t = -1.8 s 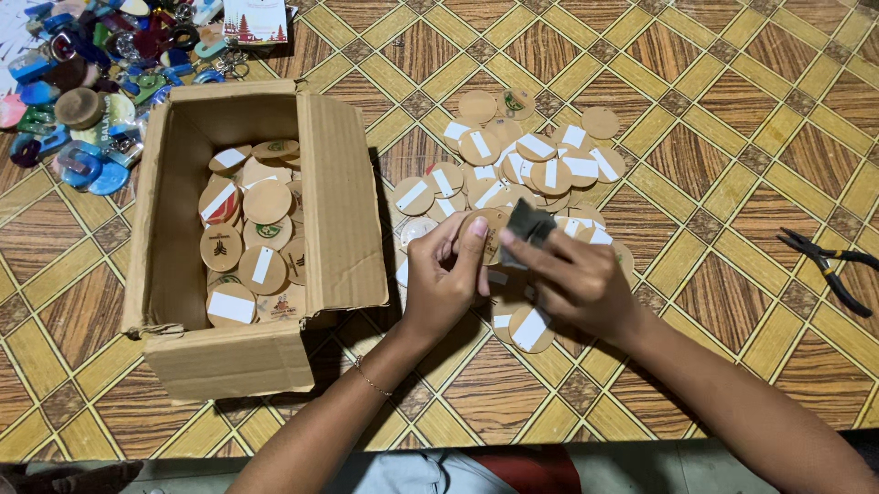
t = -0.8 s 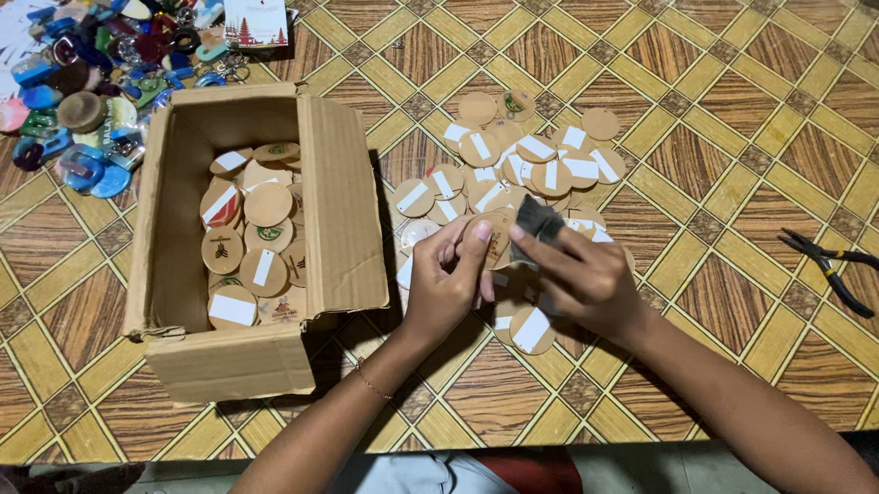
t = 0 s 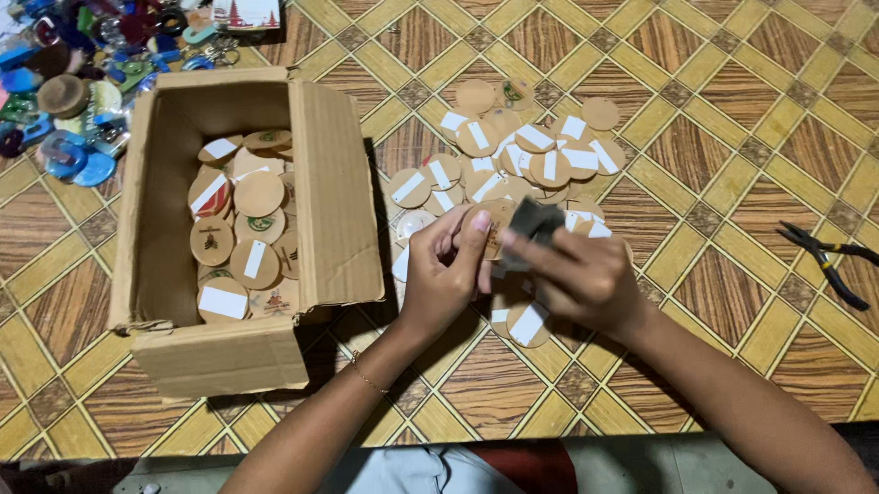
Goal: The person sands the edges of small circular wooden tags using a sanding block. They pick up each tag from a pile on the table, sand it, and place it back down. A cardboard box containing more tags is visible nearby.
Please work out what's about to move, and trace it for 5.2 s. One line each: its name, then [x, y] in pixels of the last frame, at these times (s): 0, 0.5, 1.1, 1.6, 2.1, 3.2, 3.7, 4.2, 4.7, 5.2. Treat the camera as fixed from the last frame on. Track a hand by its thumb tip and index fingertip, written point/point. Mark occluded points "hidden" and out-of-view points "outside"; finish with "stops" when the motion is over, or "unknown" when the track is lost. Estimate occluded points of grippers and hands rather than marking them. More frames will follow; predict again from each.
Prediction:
round tan tag with dark print and white strip: [490, 229] [492, 226] [496, 234] [505, 238] [512, 237] [510, 261] [515, 254] [520, 245] stops
dark gray sandpaper piece: [529, 231] [526, 241] [539, 225] [541, 210] [544, 227] [530, 234] [524, 235] [532, 218] stops
left hand: [483, 217]/[503, 214] [482, 221]/[501, 220] [489, 223]/[510, 225] [498, 227]/[516, 235] [523, 243]/[524, 252] [507, 269]/[511, 257] [502, 271]/[508, 262] [517, 253]/[524, 230] [515, 262]/[519, 245] [522, 248]/[514, 259]
right hand: [530, 261]/[504, 240] [529, 276]/[501, 251] [546, 255]/[515, 236] [547, 237]/[528, 205] [545, 245]/[529, 220] [525, 268]/[501, 244] [520, 274]/[497, 246] [548, 242]/[523, 204] [541, 257]/[512, 227] [543, 256]/[520, 224]

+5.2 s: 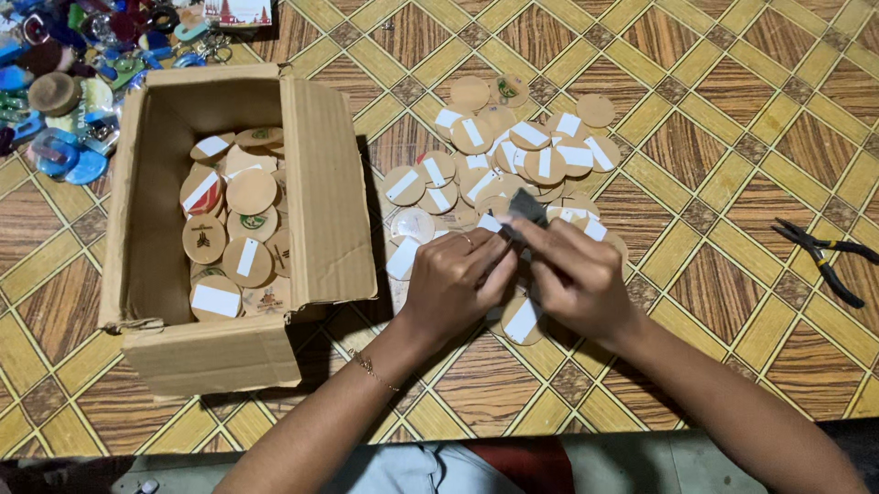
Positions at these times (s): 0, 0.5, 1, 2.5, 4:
round tan tag with dark print and white strip: [512, 241] [512, 240] [515, 242] [512, 243] [478, 218]
left hand: [514, 245]/[505, 256] [510, 250]/[525, 222] [511, 254]/[525, 220] [502, 257]/[519, 226] [461, 206]/[485, 249]
right hand: [534, 252]/[511, 220] [543, 233]/[519, 200] [547, 242]/[524, 208] [546, 245]/[523, 219] [522, 244]/[493, 215]

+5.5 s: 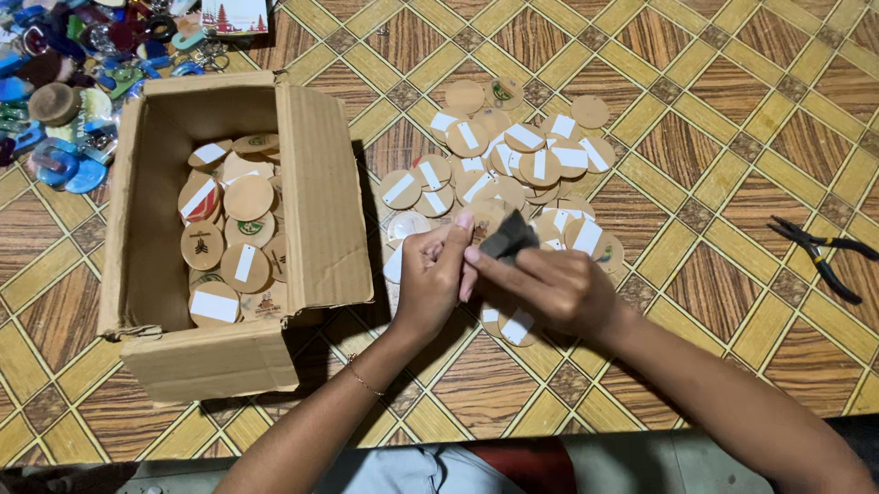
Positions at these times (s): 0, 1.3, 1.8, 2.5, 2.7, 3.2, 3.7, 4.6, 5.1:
round tan tag with dark print and white strip: [482, 226] [479, 214] [478, 213] [478, 219] [479, 213] [484, 212] [506, 229] [499, 220] [514, 224]
dark gray sandpaper piece: [507, 240] [510, 220] [510, 219] [504, 223] [513, 211] [523, 203] [540, 200] [518, 228] [511, 228]
left hand: [466, 217]/[482, 271] [468, 213]/[468, 186] [466, 221]/[466, 196] [466, 223]/[466, 197] [467, 216]/[465, 188] [470, 216]/[469, 188] [495, 228]/[498, 197] [484, 217]/[487, 213] [512, 239]/[500, 202]
right hand: [496, 281]/[470, 256] [501, 257]/[475, 226] [498, 253]/[468, 226] [481, 263]/[460, 228] [496, 250]/[470, 218] [533, 236]/[494, 214] [554, 219]/[531, 169] [532, 215]/[513, 204] [519, 231]/[530, 216]

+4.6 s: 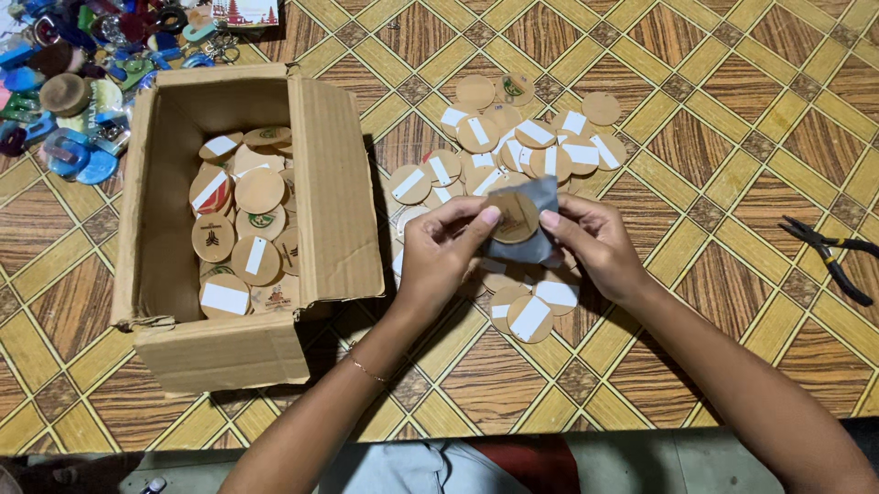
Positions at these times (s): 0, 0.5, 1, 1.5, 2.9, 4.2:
round tan tag with dark print and white strip: [510, 217] [525, 220] [542, 210] [538, 217] [533, 247] [543, 231]
dark gray sandpaper piece: [529, 225] [522, 224] [496, 220] [497, 215] [503, 217] [496, 215]
left hand: [494, 213]/[497, 209] [523, 235]/[511, 199] [494, 210]/[497, 198] [496, 217]/[501, 214] [500, 224]/[514, 216] [482, 225]/[487, 231]
right hand: [543, 212]/[524, 200] [530, 227]/[541, 212] [538, 223]/[554, 185] [536, 228]/[550, 190] [518, 254]/[539, 224] [557, 221]/[534, 208]

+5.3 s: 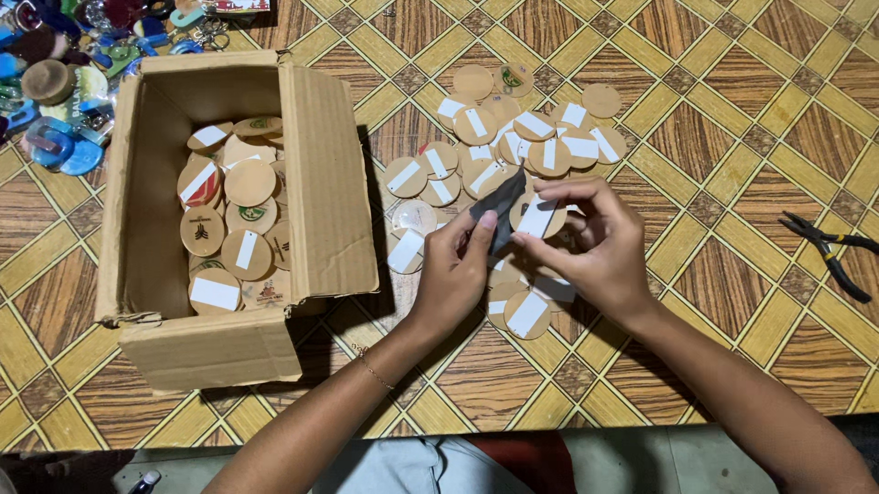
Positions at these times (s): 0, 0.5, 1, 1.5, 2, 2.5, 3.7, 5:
round tan tag with dark print and white strip: [537, 215] [536, 215] [523, 233] [538, 218] [588, 171] [565, 180] [504, 193] [520, 222]
dark gray sandpaper piece: [499, 210] [499, 211] [497, 207] [500, 210] [495, 197] [508, 220] [520, 224] [541, 222]
left hand: [481, 219]/[503, 228] [490, 218]/[515, 225] [479, 220]/[501, 234] [479, 220]/[497, 240] [461, 208]/[476, 224] [488, 214]/[487, 185] [494, 203]/[497, 202] [508, 228]/[494, 238]
right hand: [522, 239]/[548, 199] [513, 239]/[558, 211] [502, 259]/[549, 234] [514, 240]/[567, 218] [609, 157]/[586, 175] [575, 175]/[560, 169] [536, 227]/[540, 220] [533, 218]/[540, 209]

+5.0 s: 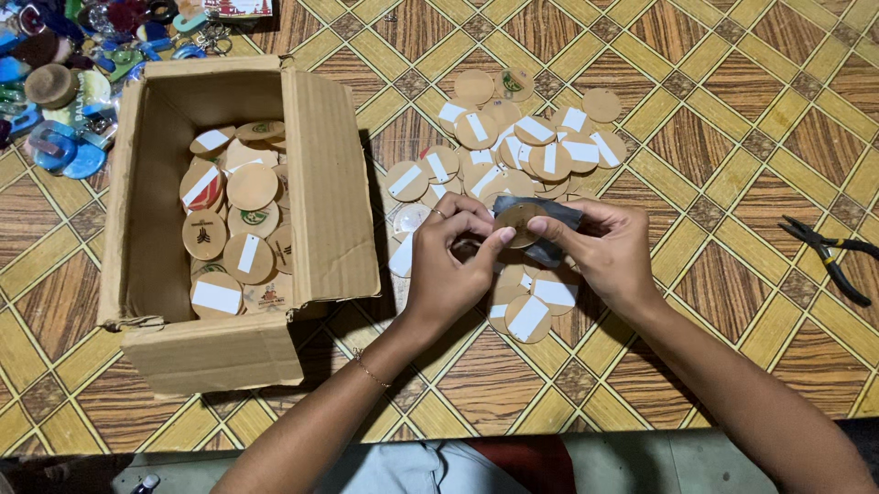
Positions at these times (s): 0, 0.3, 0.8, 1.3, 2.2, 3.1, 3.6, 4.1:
round tan tag with dark print and white strip: [521, 225] [520, 227] [522, 228] [520, 226] [498, 201] [518, 221] [514, 230] [510, 241]
dark gray sandpaper piece: [541, 225] [537, 222] [532, 221] [539, 223] [550, 216] [540, 207] [544, 218] [542, 219]
left hand: [509, 232]/[494, 241] [510, 235]/[495, 243] [511, 232]/[496, 241] [511, 233]/[495, 241] [483, 211]/[478, 214] [515, 240]/[511, 252] [513, 243]/[511, 251] [507, 246]/[502, 249]
right hand: [533, 222]/[540, 213] [534, 220]/[533, 200] [532, 222]/[531, 199] [532, 223]/[535, 209] [558, 191]/[570, 207] [547, 227]/[548, 213] [549, 241]/[524, 228] [539, 250]/[510, 236]

